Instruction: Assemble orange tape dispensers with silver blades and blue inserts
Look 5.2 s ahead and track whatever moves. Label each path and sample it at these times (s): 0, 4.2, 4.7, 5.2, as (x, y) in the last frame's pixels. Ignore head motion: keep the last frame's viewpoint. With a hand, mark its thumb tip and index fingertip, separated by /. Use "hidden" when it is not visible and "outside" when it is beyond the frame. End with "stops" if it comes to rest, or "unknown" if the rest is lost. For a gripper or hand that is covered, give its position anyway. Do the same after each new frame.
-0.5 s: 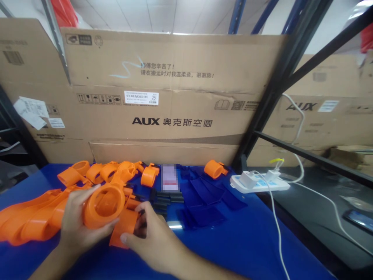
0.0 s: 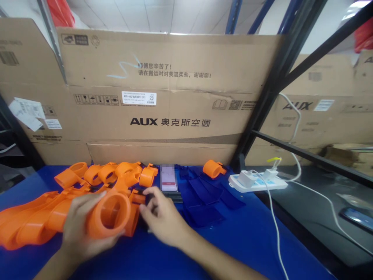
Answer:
orange tape dispenser: (110, 213) (164, 208) (165, 206) (161, 203)
silver blade: hidden (182, 179) (174, 187) (174, 184)
left hand: (117, 221)/(104, 195) (162, 178)/(165, 190) (161, 178)/(171, 187) (159, 175)/(173, 183)
right hand: (141, 205)/(143, 191) (186, 174)/(185, 173) (178, 182)/(177, 182) (181, 180)/(181, 178)

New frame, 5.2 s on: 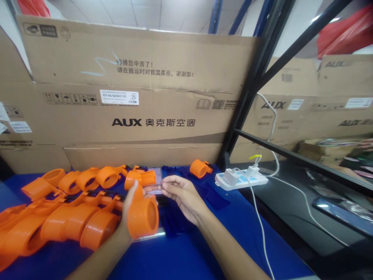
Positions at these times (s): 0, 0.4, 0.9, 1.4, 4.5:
orange tape dispenser: (143, 208) (147, 213) stops
silver blade: (156, 187) (168, 174) (165, 175) (160, 177) (151, 176)
left hand: (141, 179)/(156, 186) (145, 181)/(152, 193) (144, 182)/(153, 195) (148, 183)/(150, 201) (145, 183)/(145, 200)
right hand: (163, 183)/(164, 180) (173, 173)/(174, 171) (170, 175)/(172, 174) (167, 178)/(169, 180) (173, 178)/(172, 171)

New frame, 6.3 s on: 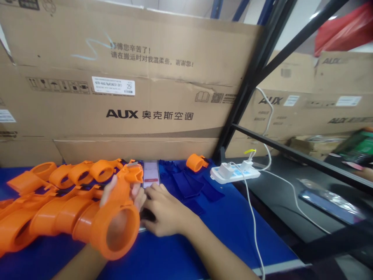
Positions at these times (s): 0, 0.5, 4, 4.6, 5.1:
orange tape dispenser: (117, 219) (138, 209) (143, 213) (150, 219) (149, 218)
black blade cover: hidden (168, 176) (146, 174) (145, 178) (145, 177)
left hand: (117, 174)/(128, 189) (137, 172)/(138, 190) (140, 174)/(147, 185) (152, 181)/(150, 180) (151, 181)/(149, 180)
right hand: (143, 221)/(143, 212) (165, 178)/(166, 175) (171, 167)/(168, 170) (162, 179)/(160, 176) (157, 181)/(156, 177)

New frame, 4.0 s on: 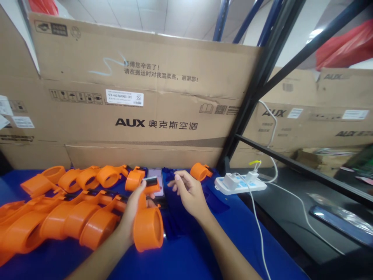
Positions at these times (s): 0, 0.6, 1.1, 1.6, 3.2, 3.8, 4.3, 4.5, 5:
orange tape dispenser: (147, 221) (154, 227) (154, 227) (154, 228) (157, 241) (153, 234) (158, 226) (160, 223) (165, 215)
black blade cover: (152, 181) (150, 185) (150, 185) (152, 185) (157, 193) (154, 189) (150, 187) (148, 187) hidden
blue plastic insert: hidden hidden hidden hidden hidden (183, 190) (175, 181) (172, 185) (169, 191)
left hand: (146, 181)/(152, 192) (157, 189)/(154, 188) (156, 189)/(154, 187) (158, 191)/(155, 190) (165, 196)/(165, 187) (156, 187)/(164, 191) unknown
right hand: (176, 175)/(173, 178) (167, 187)/(165, 185) (162, 189)/(161, 185) (164, 194)/(167, 196) (160, 190)/(164, 187) (181, 192)/(184, 184) (178, 177)/(172, 170) (165, 191)/(164, 174) (162, 197)/(158, 181)

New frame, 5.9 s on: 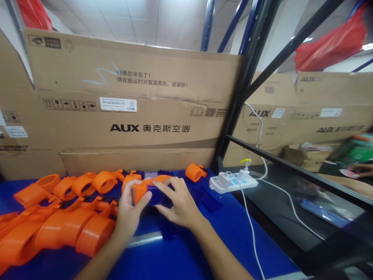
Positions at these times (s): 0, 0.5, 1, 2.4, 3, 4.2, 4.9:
orange tape dispenser: (145, 191) (146, 187) (153, 197) (156, 183) (135, 226) (115, 224) (110, 229)
black blade cover: hidden hidden (152, 166) (155, 157) hidden hidden hidden
blue plastic insert: (160, 195) (162, 189) (156, 180) (155, 169) hidden hidden hidden
orange tape dispenser: (85, 184) (85, 184) (85, 184) (82, 178) (67, 170) (88, 185) (87, 190)
orange tape dispenser: (65, 187) (65, 187) (65, 187) (65, 186) (39, 180) (66, 193) (65, 196)
left hand: (148, 192)/(141, 181) (151, 195)/(146, 177) (154, 196)/(145, 179) (82, 185)/(74, 178) (74, 179)/(65, 171) (99, 194)/(88, 184) (100, 205)/(86, 193)
right hand: (158, 203)/(154, 183) (159, 197)/(160, 174) (163, 189)/(162, 171) (156, 194)/(160, 171) (134, 226)/(135, 206) (109, 229)/(119, 212) (123, 211)/(128, 199)

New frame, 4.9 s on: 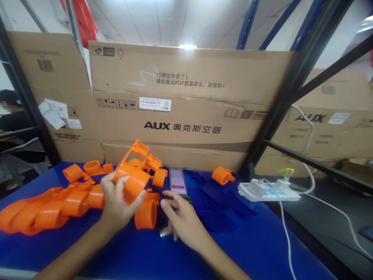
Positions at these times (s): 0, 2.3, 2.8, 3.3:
orange tape dispenser: (133, 177) hidden hidden (182, 199)
orange tape dispenser: (118, 179) (105, 221) stops
right hand: (162, 200)/(162, 191) (195, 197)/(196, 204) (185, 216)/(183, 217) (188, 208)/(186, 210)

